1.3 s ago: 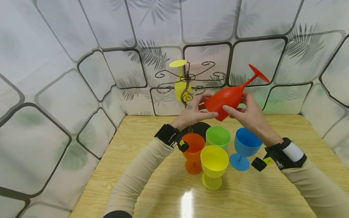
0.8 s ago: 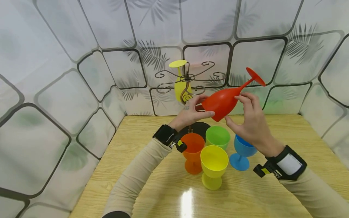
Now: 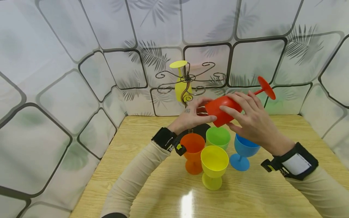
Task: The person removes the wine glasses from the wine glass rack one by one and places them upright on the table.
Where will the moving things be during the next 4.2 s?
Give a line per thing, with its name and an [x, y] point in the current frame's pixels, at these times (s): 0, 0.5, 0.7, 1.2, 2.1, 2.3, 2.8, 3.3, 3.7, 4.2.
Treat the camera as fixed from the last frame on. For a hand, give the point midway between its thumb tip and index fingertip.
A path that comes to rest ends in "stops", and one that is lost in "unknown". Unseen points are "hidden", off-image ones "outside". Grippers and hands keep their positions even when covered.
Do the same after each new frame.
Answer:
red plastic wine glass: [232, 106] [241, 110] [245, 111] [252, 118] [254, 136] [252, 139] [250, 149] [247, 157] [244, 161] [242, 165]
left hand: [215, 110] [218, 111] [219, 111] [225, 112] [228, 116] [230, 120] [234, 131] [237, 141] [237, 147] [236, 151]
right hand: [225, 116] [228, 117] [231, 117] [244, 120] [253, 128] [253, 132] [252, 143] [249, 154] [246, 157] [244, 161]

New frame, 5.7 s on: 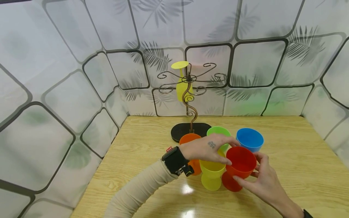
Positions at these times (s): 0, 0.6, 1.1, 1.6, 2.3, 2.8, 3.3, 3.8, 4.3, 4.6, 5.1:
left hand: [236, 155] [234, 152] [210, 130] [182, 112] [172, 96] [175, 92] [180, 88] [182, 86] stops
right hand: [242, 163] [242, 164] [257, 159] [241, 135] [213, 118] [207, 118] [208, 119] [210, 120] [213, 121] [214, 122] [216, 123]

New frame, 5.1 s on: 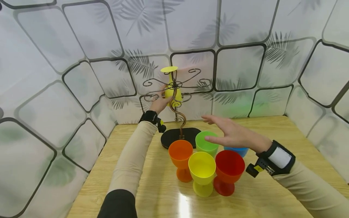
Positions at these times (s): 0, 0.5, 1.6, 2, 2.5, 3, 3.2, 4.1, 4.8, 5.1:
yellow plastic wine glass: [173, 90] [173, 91] [172, 93] [166, 95] [159, 97] [151, 100] [149, 102] [147, 116] [150, 126] [152, 129]
left hand: [170, 90] [170, 90] [171, 93] [164, 98] [156, 97] [150, 99] [146, 102] [144, 116] [147, 127] [149, 129]
right hand: [203, 127] [204, 128] [204, 128] [205, 128] [205, 130] [207, 130] [207, 131] [207, 132] stops

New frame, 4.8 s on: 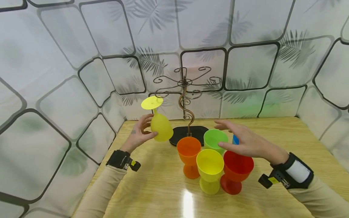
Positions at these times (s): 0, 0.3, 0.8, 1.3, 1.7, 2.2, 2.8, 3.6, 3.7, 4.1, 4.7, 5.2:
yellow plastic wine glass: [160, 123] [163, 125] [164, 127] [167, 125] [179, 123] [191, 124] [199, 126] [214, 129] [215, 130] [220, 127] [235, 126] [255, 124]
left hand: [156, 124] [159, 126] [160, 128] [162, 126] [174, 122] [185, 121] [193, 121] [205, 120] [205, 120] [204, 119] [217, 125] [236, 119]
right hand: [216, 132] [215, 133] [214, 136] [208, 137] [202, 139] [205, 137] [208, 137] [212, 139] [213, 139] [220, 138] [240, 130] [260, 128]

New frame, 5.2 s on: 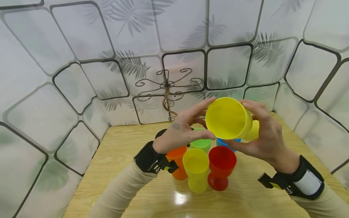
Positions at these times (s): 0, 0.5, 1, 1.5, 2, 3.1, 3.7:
yellow plastic wine glass: [232, 121] [251, 127] [255, 138] [251, 149] [248, 153] [243, 160] [242, 160]
left hand: [215, 118] [231, 119] [242, 128] [242, 137] [241, 143] [237, 150] [236, 151]
right hand: [236, 124] [256, 128] [258, 135] [255, 143] [249, 148] [244, 155] [243, 156]

